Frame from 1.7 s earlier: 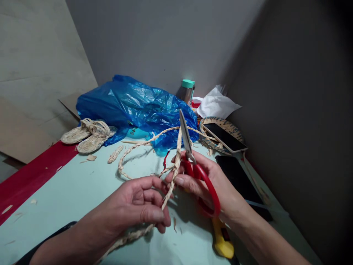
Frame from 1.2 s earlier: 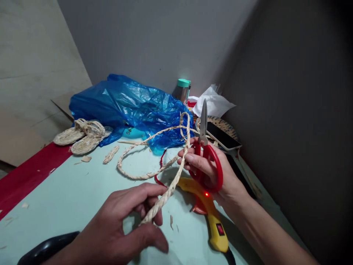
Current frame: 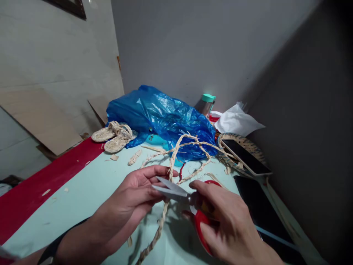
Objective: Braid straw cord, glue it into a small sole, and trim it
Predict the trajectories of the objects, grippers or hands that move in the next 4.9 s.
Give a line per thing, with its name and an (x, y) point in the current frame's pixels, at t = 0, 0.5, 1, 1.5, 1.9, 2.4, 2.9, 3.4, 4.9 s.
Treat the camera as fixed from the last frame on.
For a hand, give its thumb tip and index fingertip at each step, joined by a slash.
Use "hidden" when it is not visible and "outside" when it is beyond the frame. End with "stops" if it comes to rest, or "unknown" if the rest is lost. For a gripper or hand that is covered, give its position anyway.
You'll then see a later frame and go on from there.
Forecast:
red-handled scissors: (195, 200) (197, 196) (199, 194) (198, 195) (198, 194) (214, 185) (203, 189) (201, 191) (209, 187)
braided straw cord: (172, 168) (176, 166) (181, 167) (178, 167) (177, 167) (170, 167) (168, 163) (175, 164) (171, 165)
left hand: (172, 186)/(173, 174) (176, 188)/(178, 179) (177, 196)/(177, 178) (178, 193)/(183, 179) (176, 193)/(179, 182) (171, 184)/(169, 177) (167, 182)/(162, 185) (166, 187)/(165, 189) (170, 181)/(166, 177)
right hand: (194, 209)/(190, 191) (200, 206)/(194, 177) (202, 204)/(199, 174) (202, 200)/(197, 180) (204, 199)/(197, 183) (213, 187)/(208, 179) (211, 191)/(204, 173) (209, 193)/(203, 174) (212, 189)/(205, 181)

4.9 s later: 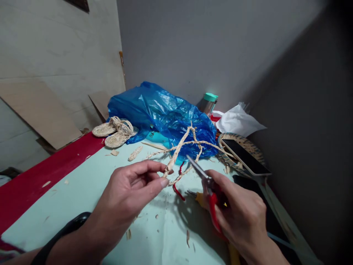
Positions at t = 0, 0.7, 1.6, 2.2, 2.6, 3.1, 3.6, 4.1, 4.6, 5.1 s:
red-handled scissors: (209, 184) (200, 190) (221, 179) (212, 182) (212, 183) (210, 187) (211, 187) (205, 188) (201, 188) (201, 187)
braided straw cord: (172, 161) (187, 162) (182, 170) (181, 166) (187, 172) (182, 171) (181, 174) (177, 166) (178, 160) (178, 161)
left hand: (171, 176)/(167, 172) (181, 190)/(187, 193) (178, 188)/(177, 190) (176, 180)/(179, 195) (181, 187)/(185, 209) (179, 187)/(172, 182) (169, 179)/(168, 188) (173, 176)/(178, 181) (171, 175)/(178, 172) (174, 179)/(181, 185)
right hand: (213, 187)/(205, 178) (206, 191)/(202, 174) (202, 176)/(203, 177) (197, 181)/(197, 181) (196, 184)/(195, 183) (194, 186)/(195, 185) (196, 187)/(195, 187) (206, 195)/(201, 182) (208, 197)/(200, 177) (211, 189)/(203, 177)

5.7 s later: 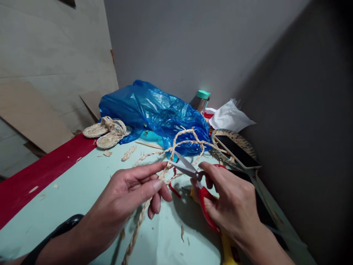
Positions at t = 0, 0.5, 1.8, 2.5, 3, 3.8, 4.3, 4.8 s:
red-handled scissors: (200, 178) (196, 181) (211, 177) (213, 174) (223, 166) (249, 160) (271, 148) (326, 93)
braided straw cord: (172, 156) (172, 156) (176, 161) (195, 180) (197, 184) (205, 177) (213, 144) (268, 85)
left hand: (164, 178)/(170, 163) (164, 179)/(171, 180) (168, 171)/(169, 181) (183, 207)/(185, 206) (184, 203)/(187, 208) (183, 197)/(176, 210) (174, 134)/(175, 136) (251, 101)/(230, 128)
right hand: (206, 185)/(198, 170) (204, 184)/(197, 171) (199, 175)/(198, 176) (190, 187)/(197, 171) (200, 176)/(205, 162) (229, 163)/(224, 153) (245, 140)/(235, 135) (301, 70)/(274, 82)

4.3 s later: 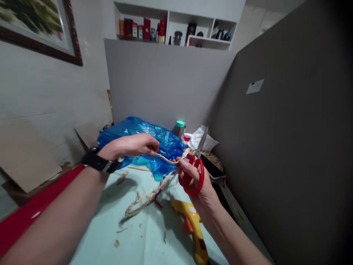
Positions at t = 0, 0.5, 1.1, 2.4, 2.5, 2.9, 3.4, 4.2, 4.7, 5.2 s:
red-handled scissors: (196, 160) (205, 136) (221, 69) (209, 150) (211, 149) (210, 149) (207, 149) (210, 149) stops
braided straw cord: (172, 162) (186, 133) (183, 113) (186, 155) (184, 148) (184, 150) (182, 150) (185, 148) (186, 150) (185, 152)
left hand: (151, 159)/(151, 160) (178, 141)/(177, 152) (169, 141)/(169, 155) (173, 147)/(174, 153) (174, 147)/(174, 155) (173, 150)/(173, 154) (172, 149)/(171, 153) (171, 144)/(174, 145) (173, 148)/(172, 155) (171, 157)/(177, 148)
right hand: (182, 158)/(184, 155) (191, 130)/(193, 129) (199, 73)/(206, 73) (196, 152)/(200, 149) (197, 148)/(199, 147) (191, 153)/(193, 148) (190, 154)/(193, 147) (191, 151)/(199, 145) (196, 148)/(203, 144) (195, 149)/(203, 145)

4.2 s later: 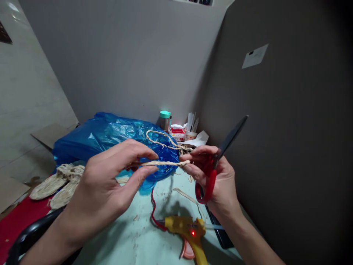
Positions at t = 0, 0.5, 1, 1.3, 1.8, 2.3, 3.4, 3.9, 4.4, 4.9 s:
red-handled scissors: (215, 161) (220, 159) (217, 158) (218, 162) (209, 165) (200, 165) (184, 173) (186, 171) (190, 173) (193, 169)
braided straw cord: (175, 163) (178, 167) (177, 169) (178, 171) (177, 166) (172, 170) (163, 143) (176, 151) (173, 160) (169, 154)
left hand: (153, 161)/(158, 163) (157, 170)/(157, 180) (156, 185)/(163, 168) (165, 181)/(168, 182) (163, 171)/(167, 176) (164, 167)/(164, 174) (160, 154)/(167, 149) (168, 168)/(173, 173) (169, 169)/(181, 161) (166, 167)/(174, 153)
right hand: (185, 165)/(196, 155) (192, 160)/(202, 151) (191, 160)/(201, 150) (187, 165)/(200, 151) (183, 165)/(192, 153) (178, 163)/(185, 155) (174, 176)/(179, 161) (186, 173)/(182, 159) (188, 174)/(182, 161) (181, 171)/(185, 160)

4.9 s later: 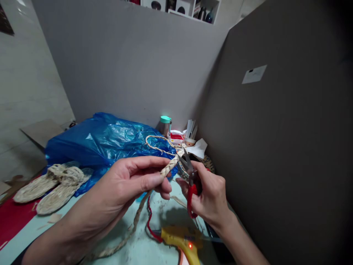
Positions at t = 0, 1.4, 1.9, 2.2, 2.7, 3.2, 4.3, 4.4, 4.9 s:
red-handled scissors: (193, 178) (195, 180) (189, 178) (185, 179) (186, 178) (185, 179) (214, 165) (219, 165) (204, 168)
braided straw cord: (173, 162) (171, 163) (167, 157) (171, 154) (177, 157) (175, 157) (187, 169) (187, 167) (188, 173)
left hand: (170, 176)/(178, 161) (165, 169)/(170, 163) (166, 165)/(170, 158) (169, 169)/(173, 159) (173, 177)/(179, 187) (174, 176)/(177, 181) (183, 186)/(181, 188) (179, 182)/(178, 176) (184, 185)/(188, 200)
right hand: (181, 179)/(185, 168) (180, 178)/(183, 171) (179, 180)/(182, 166) (178, 181)/(182, 165) (183, 181)/(183, 165) (186, 181)/(182, 177) (192, 166)/(195, 155) (196, 164)/(200, 158) (192, 166)/(193, 160)

